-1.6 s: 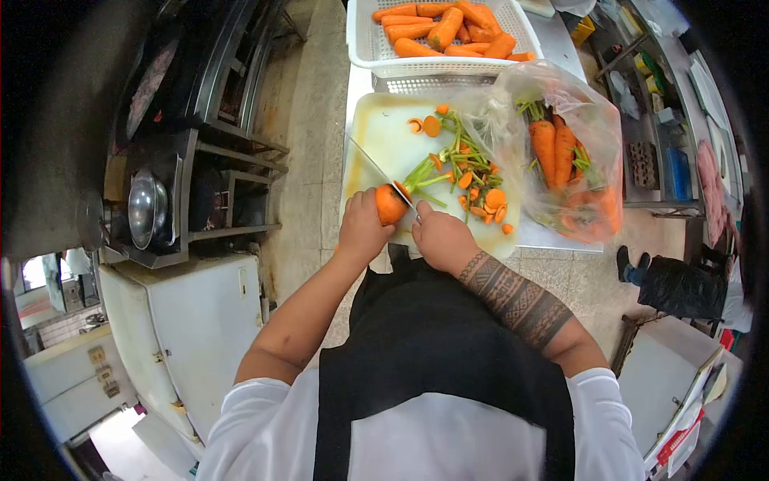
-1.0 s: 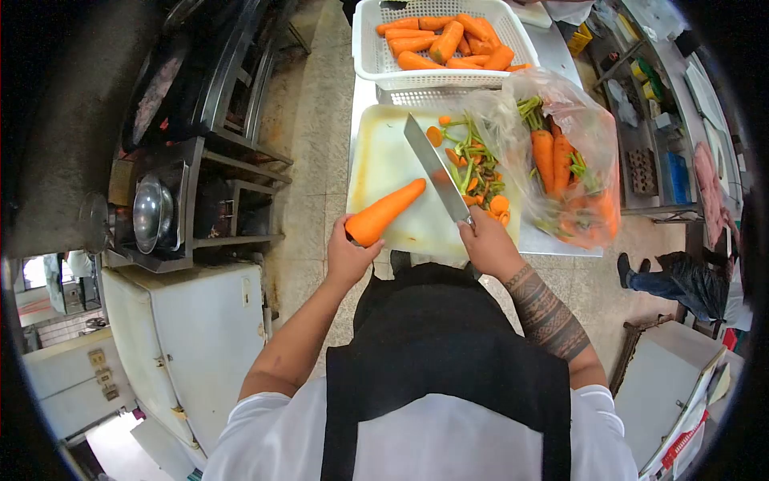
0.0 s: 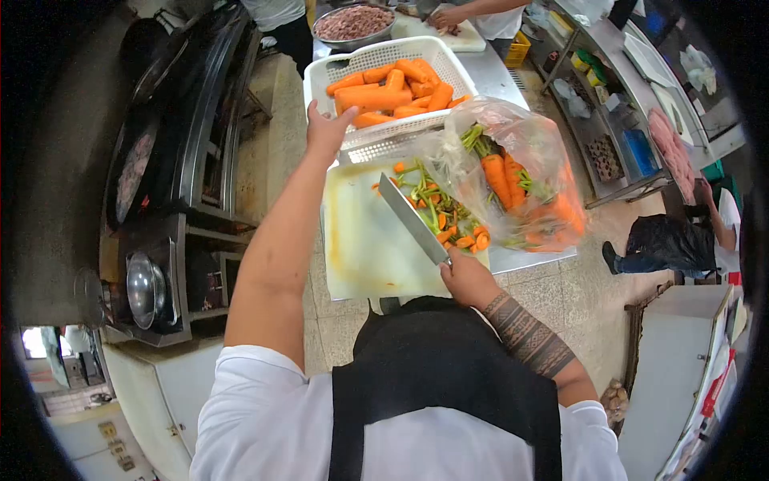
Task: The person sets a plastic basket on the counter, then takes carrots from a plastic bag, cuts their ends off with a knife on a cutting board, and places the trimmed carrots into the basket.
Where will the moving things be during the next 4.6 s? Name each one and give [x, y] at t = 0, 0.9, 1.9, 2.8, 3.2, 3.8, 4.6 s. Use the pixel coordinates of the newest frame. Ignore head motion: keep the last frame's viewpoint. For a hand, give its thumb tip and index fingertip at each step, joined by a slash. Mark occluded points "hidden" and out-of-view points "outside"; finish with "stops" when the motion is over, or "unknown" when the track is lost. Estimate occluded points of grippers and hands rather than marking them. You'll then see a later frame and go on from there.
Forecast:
steel kitchen cleaver: [415, 221] [401, 206] [414, 223] [360, 235] [364, 235] [390, 224] [359, 235]
carrot with short stems: hidden [499, 170] [412, 239] [363, 264] stops
left hand: [350, 110]/[323, 106] [526, 183]/[528, 185] [429, 247]/[419, 233] [375, 280]/[356, 258] [381, 277]/[360, 254] [377, 272]/[356, 247] [370, 276]/[355, 254]
right hand: [442, 265]/[452, 260] [449, 273]/[454, 267] [447, 264]/[450, 256] [403, 277]/[411, 270] [402, 276]/[409, 269] [425, 267]/[432, 260] [397, 275]/[404, 268]

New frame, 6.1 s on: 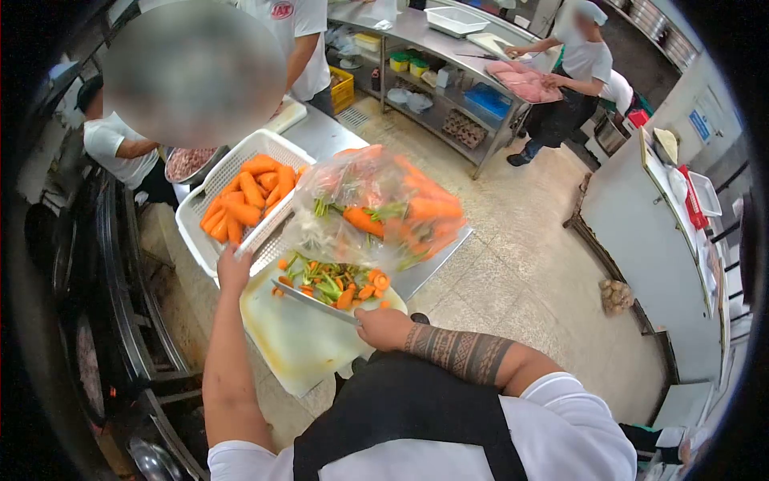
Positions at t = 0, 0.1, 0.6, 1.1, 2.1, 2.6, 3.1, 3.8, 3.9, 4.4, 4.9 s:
steel kitchen cleaver: [317, 303] [317, 302] [292, 316] [247, 422] [218, 440] [316, 341] [350, 323] [340, 314] [342, 316] [317, 314] [283, 321]
slender bumpy carrot: hidden hidden hidden hidden hidden [353, 236] [357, 217] [343, 188] [325, 214] [286, 355] [292, 364]
left hand: [249, 252]/[236, 247] [250, 253]/[237, 245] [229, 338]/[220, 330] outside outside [287, 388]/[265, 361] [343, 212]/[328, 205] [327, 219]/[325, 235] [312, 257]/[310, 267] [292, 385]/[284, 381] [296, 391]/[285, 387]
right hand: [360, 329]/[364, 321] [361, 330]/[365, 323] [339, 342]/[346, 334] [296, 408]/[294, 401] [265, 452]/[270, 440] [365, 368]/[373, 359] [385, 338]/[383, 329] [383, 327]/[379, 319] [382, 324]/[379, 317] [363, 333]/[367, 324] [327, 340]/[335, 333]

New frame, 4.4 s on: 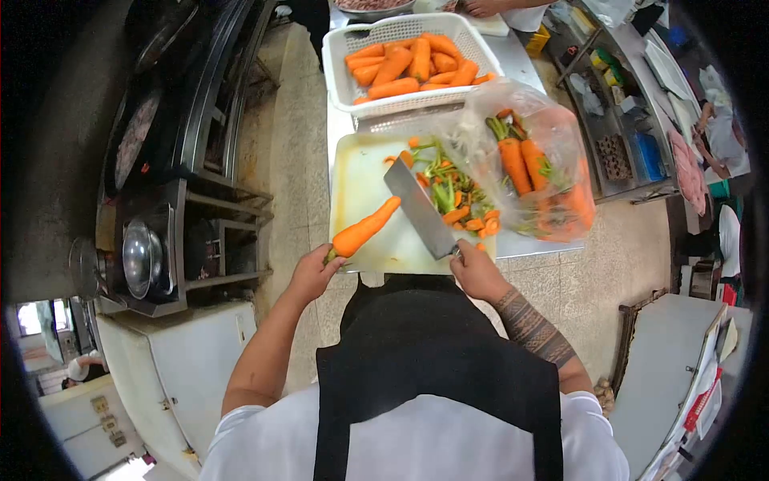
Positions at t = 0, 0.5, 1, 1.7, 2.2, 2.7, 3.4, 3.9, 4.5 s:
steel kitchen cleaver: [421, 210] [383, 195] [433, 187] [426, 174] [379, 194] [390, 194] [441, 195] [419, 205] [418, 202]
slender bumpy carrot: [364, 228] [363, 240] [347, 242] [384, 222] [386, 227] [389, 227] [392, 185] [389, 219] [386, 216]
left hand: [344, 260]/[337, 250] [342, 267]/[332, 255] [338, 232]/[330, 217] [385, 244]/[371, 224] [382, 251]/[370, 229] [398, 241]/[378, 216] [408, 203]/[399, 172] [396, 231]/[388, 205] [395, 225]/[385, 200]
right hand: [450, 260]/[458, 254] [414, 242]/[424, 240] [463, 233]/[471, 227] [465, 237]/[468, 225] [431, 236]/[437, 229] [432, 239]/[437, 231] [469, 248]/[472, 231] [458, 259]/[465, 253] [453, 252]/[458, 246]

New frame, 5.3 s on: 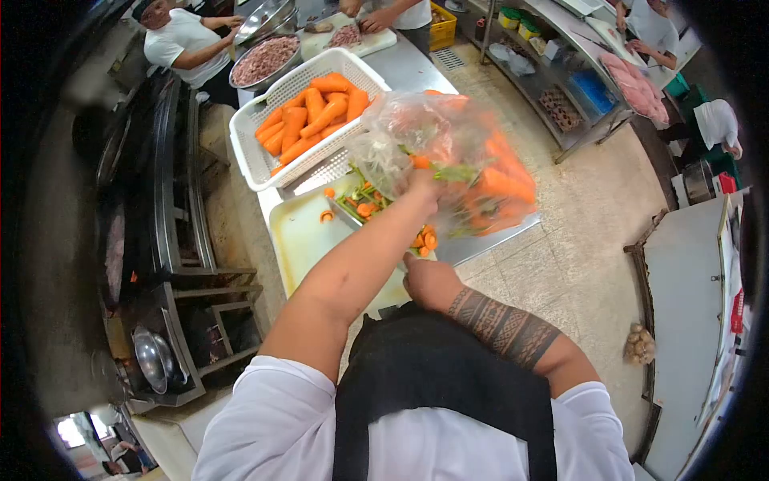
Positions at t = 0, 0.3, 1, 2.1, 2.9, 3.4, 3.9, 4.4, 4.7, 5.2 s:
steel kitchen cleaver: [348, 215] [359, 222] [360, 221] [325, 238] [337, 225] [291, 264] [315, 258] [344, 246] [351, 249] [331, 229]
large long carrot: [505, 186] [503, 186] [474, 180] [328, 292] [331, 281] [333, 289] [325, 294] [303, 132] [334, 126] [334, 126]
left hand: [447, 166]/[450, 163] [466, 174]/[467, 172] [427, 175]/[425, 169] [298, 321]/[305, 314] [336, 303]/[314, 289] [327, 314]/[310, 299] [320, 311]/[302, 293] [292, 151]/[272, 124] [418, 171]/[413, 162] [477, 152]/[484, 158]
right hand: [411, 276]/[411, 266] [413, 280]/[409, 272] [413, 274]/[408, 260] [367, 274]/[372, 266] [384, 273]/[391, 265] [344, 292]/[348, 283] [364, 287]/[366, 277] [393, 284]/[395, 276] stops

